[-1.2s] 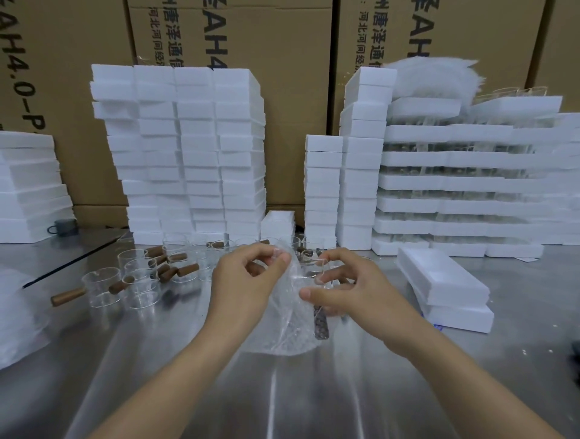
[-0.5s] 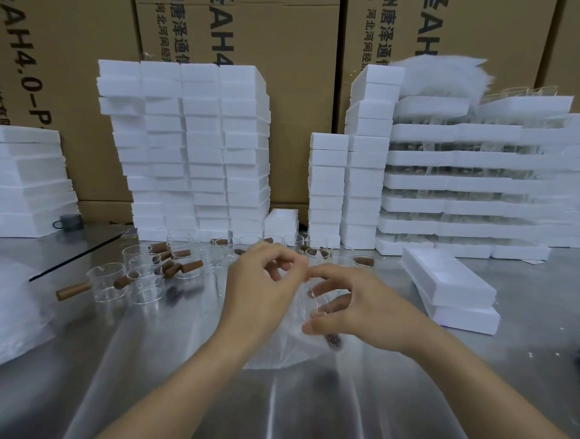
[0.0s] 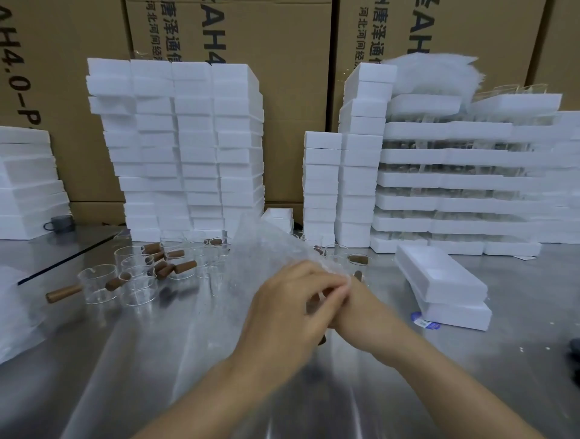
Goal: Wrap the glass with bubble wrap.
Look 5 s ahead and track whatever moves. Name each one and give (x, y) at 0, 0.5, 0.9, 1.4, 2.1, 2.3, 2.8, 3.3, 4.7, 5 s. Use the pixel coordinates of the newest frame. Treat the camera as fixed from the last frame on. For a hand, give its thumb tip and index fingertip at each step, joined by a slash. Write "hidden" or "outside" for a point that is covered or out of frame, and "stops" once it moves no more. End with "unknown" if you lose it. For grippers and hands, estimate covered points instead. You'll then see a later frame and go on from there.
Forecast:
glass cup with wooden handle: (306, 280) (304, 259) (304, 263) (287, 271) (279, 282) (263, 260) (245, 279) (281, 301) (288, 309) (287, 298)
bubble wrap sheet: (267, 258) (284, 257) (283, 263) (286, 271) (287, 280) (269, 253) (268, 274) (292, 301) (291, 318) (293, 302)
left hand: (345, 285)/(351, 283) (287, 254)/(269, 213) (274, 241)/(283, 250) (297, 273)/(288, 249) (293, 271)/(293, 264) (269, 233)/(274, 243) (263, 267)/(262, 258) (293, 289)/(296, 280) (307, 315)/(304, 256) (304, 281)/(294, 282)
right hand: (315, 305)/(303, 304) (310, 259)/(306, 225) (312, 255)/(310, 223) (294, 277)/(302, 236) (296, 281)/(298, 249) (309, 260)/(289, 262) (331, 256)/(335, 253) (306, 286)/(310, 273) (289, 302)/(308, 323) (390, 265)/(396, 256)

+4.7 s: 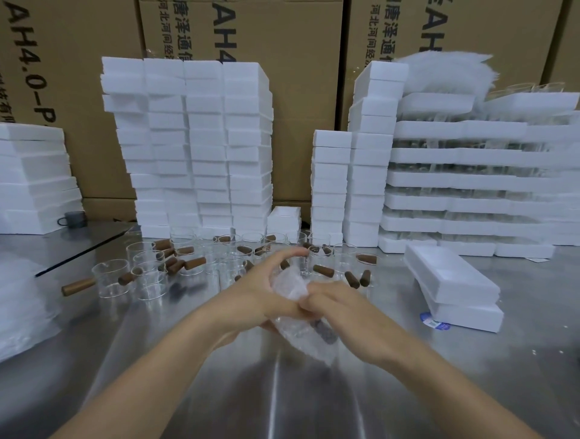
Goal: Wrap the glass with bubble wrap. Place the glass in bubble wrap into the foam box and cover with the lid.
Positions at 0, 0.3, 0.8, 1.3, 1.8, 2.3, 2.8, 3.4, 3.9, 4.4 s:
glass cup with wooden handle: (299, 306) (297, 295) (254, 216) (298, 291) (297, 302) (299, 304) (299, 304) hidden hidden hidden
bubble wrap sheet: (302, 315) (304, 300) (261, 211) (298, 290) (298, 299) (297, 302) (297, 302) hidden hidden hidden
white foam box base: (451, 273) (451, 273) (324, 265) (300, 329) (302, 328) (308, 333) stops
white foam box lid: (460, 310) (460, 310) (460, 310) (460, 310) (460, 310) (448, 288) (354, 245) (308, 291) (317, 292) (312, 302)
left hand: (318, 312)/(315, 254) (314, 279)/(304, 280) (251, 211)/(251, 217) (306, 310)/(292, 296) (314, 309)/(303, 270) (276, 283)/(274, 272) (297, 247)/(275, 203) (272, 273)/(262, 279) (282, 276)/(269, 276) (279, 281)/(266, 282)
right hand: (300, 300)/(319, 320) (400, 265)/(406, 256) (356, 282)/(353, 276) (339, 336)/(331, 328) (338, 334)/(334, 330) (431, 301)/(440, 282) (404, 225)/(384, 221) (350, 274)/(344, 282) (358, 275)/(354, 280) (349, 282)/(352, 293)

